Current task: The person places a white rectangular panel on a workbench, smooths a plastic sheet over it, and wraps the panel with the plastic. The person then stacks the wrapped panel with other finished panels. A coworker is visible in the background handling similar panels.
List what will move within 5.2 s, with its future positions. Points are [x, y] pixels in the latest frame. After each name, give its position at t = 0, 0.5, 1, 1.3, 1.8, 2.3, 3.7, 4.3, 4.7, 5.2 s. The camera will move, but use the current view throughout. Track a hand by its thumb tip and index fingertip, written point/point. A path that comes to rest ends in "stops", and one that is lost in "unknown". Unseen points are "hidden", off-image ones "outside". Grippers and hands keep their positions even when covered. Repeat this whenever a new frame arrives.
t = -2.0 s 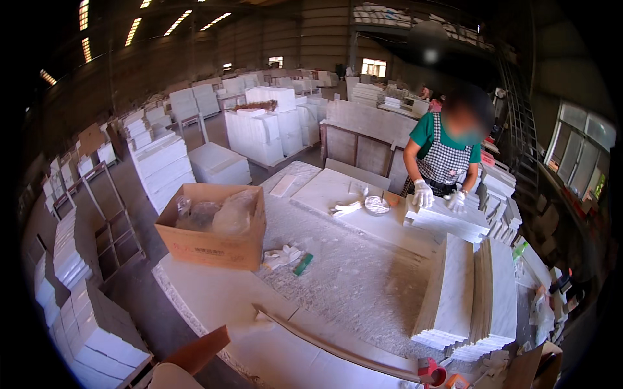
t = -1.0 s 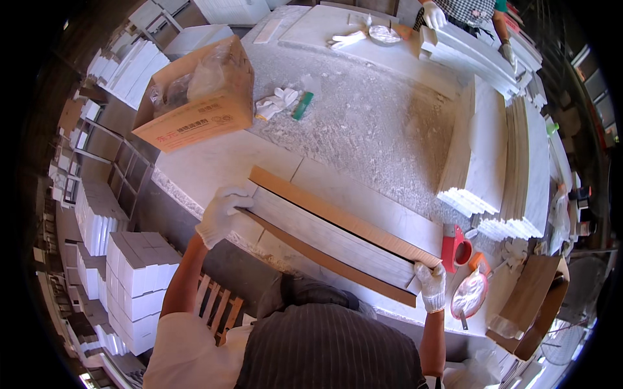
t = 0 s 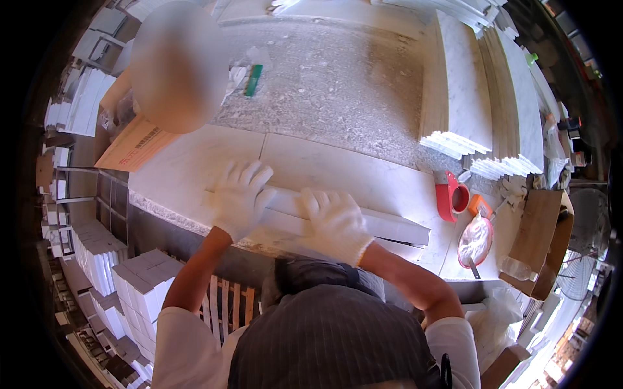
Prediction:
long white carton of tiles: [316, 216] [319, 221] [320, 220] [321, 220] [292, 213] [260, 215] [317, 219] [327, 223] [319, 220] [333, 216]
red tape dispenser: [451, 197] [451, 197] [447, 190] [445, 186] [324, 223] [328, 233] [272, 222] [439, 235] [432, 247] [428, 225]
left hand: [267, 190]/[265, 171] [263, 184]/[261, 174] [263, 186]/[259, 186] [265, 186]/[261, 186] [261, 190]/[258, 180] [284, 213]/[303, 210] [236, 211]/[235, 173] [417, 254]/[426, 242] [423, 256]/[418, 240] [336, 197]/[329, 173]
right hand: [305, 233]/[310, 199] [387, 253]/[406, 218] [439, 208]/[456, 193] [441, 196]/[450, 188] [329, 251]/[328, 227] [337, 258]/[329, 241] [275, 235]/[281, 212] [427, 246]/[434, 240] [432, 242]/[438, 240] [431, 233]/[442, 224]

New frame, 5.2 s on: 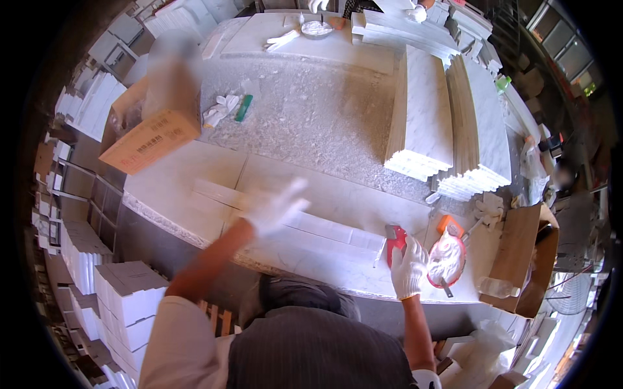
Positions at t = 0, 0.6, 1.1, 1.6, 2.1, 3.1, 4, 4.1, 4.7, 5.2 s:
long white carton of tiles: [297, 224] [279, 223] [273, 248] [278, 256] [281, 257] [173, 254] [113, 242] [109, 239] [80, 232] [71, 223]
left hand: [300, 206]/[297, 186] [207, 174]/[218, 182] [193, 210]/[211, 210] [210, 207]/[222, 220] [212, 208]/[227, 219] [144, 276]/[158, 271] [97, 282]/[107, 279] [95, 281]/[105, 279] [82, 270]/[90, 270] [71, 258]/[78, 257]
right hand: [396, 250]/[407, 241] [397, 228]/[382, 224] [386, 267]/[374, 257] [372, 273]/[356, 267] [363, 277]/[354, 270] [180, 227]/[195, 205] unknown

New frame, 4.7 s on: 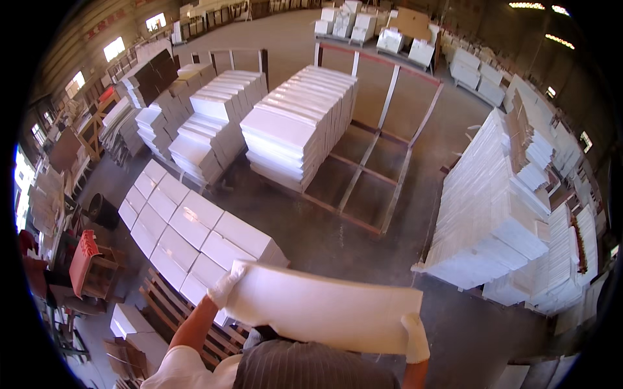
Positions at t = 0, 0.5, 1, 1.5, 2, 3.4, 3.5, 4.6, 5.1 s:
long white carton of tiles: [323, 307] [347, 221] [380, 158] [380, 133] [359, 107] [312, 91] stops
left hand: [242, 269]/[250, 271] [274, 189]/[279, 197] [319, 132]/[318, 144] [334, 108]/[333, 120] [321, 98]/[321, 108] [290, 84]/[287, 85] [290, 83]/[286, 85] [317, 136]/[312, 134] [315, 155]/[313, 155]
right hand: [404, 318]/[403, 311] [416, 225]/[413, 225] [435, 161]/[430, 164] [432, 142]/[428, 146] [400, 106]/[400, 115] [338, 97]/[343, 104] [339, 99]/[343, 105] [384, 145]/[386, 147] [406, 192]/[407, 196]

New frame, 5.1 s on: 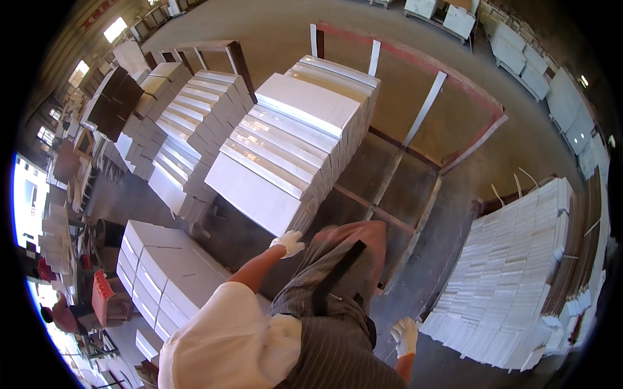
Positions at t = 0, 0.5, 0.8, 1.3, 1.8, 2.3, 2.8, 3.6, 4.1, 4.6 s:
left hand: [302, 244]/[300, 236] [298, 243]/[302, 238] [288, 240]/[292, 235] [296, 229]/[298, 226] [342, 369]/[341, 360] outside/[342, 383] outside unknown
right hand: [407, 318]/[405, 324] [363, 354]/[360, 354] [329, 339]/[329, 337] [301, 345]/[303, 342] [263, 362]/[264, 361] [264, 371]/[265, 366] outside outside outside outside

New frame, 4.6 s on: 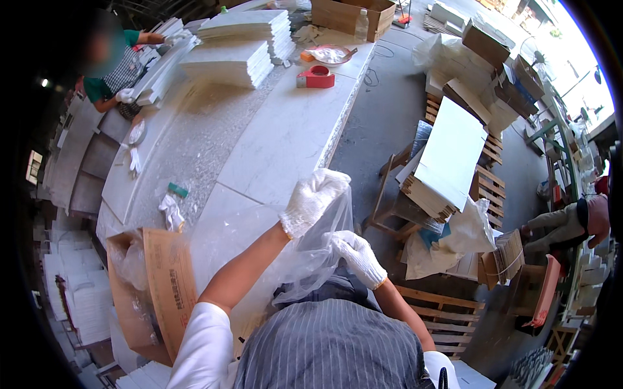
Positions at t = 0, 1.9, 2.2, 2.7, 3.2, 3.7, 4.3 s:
clear plastic sheet: [273, 248] [327, 127] [345, 104] [360, 100] [353, 102] [340, 111] [338, 107]
white marble panel: [224, 52] [224, 52] [228, 56] [219, 66] [211, 76] [204, 84] [228, 58]
left hand: [341, 186]/[346, 181] [286, 110]/[280, 112] [275, 63]/[266, 53] [322, 51]/[321, 44] [271, 69]/[273, 60] [206, 115]/[207, 106] [268, 62]/[264, 64]
right hand: [334, 242]/[329, 235] [338, 86]/[330, 89] [354, 87]/[348, 91] [353, 97]/[352, 97] [356, 103]/[351, 105] [345, 105]/[337, 111] [335, 104]/[332, 111]

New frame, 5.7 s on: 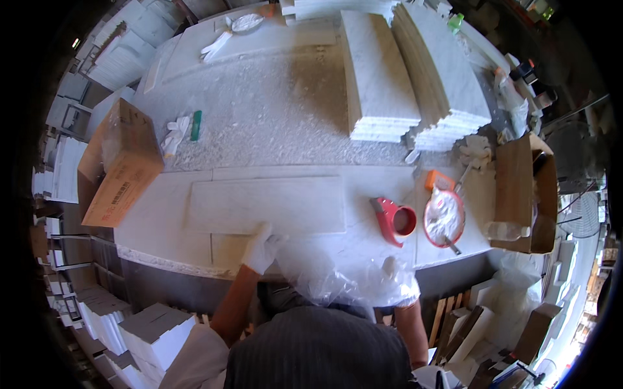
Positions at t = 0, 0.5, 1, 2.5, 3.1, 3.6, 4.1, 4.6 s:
clear plastic sheet: [336, 272] [288, 236] [260, 230] [276, 239] [277, 241] [279, 245] [272, 240] [270, 236]
left hand: [273, 228]/[278, 225] [254, 241]/[261, 235] [186, 212]/[182, 203] [307, 221]/[307, 205] [326, 223]/[327, 201] [236, 227]/[212, 214] [213, 235]/[207, 227] [266, 284]/[275, 277]
right hand: [386, 273]/[389, 268] [380, 237]/[372, 230] [351, 235]/[345, 234] [333, 260]/[329, 261] [331, 275]/[336, 263] [332, 229]/[340, 212] [333, 229]/[338, 212] [329, 230]/[333, 214]

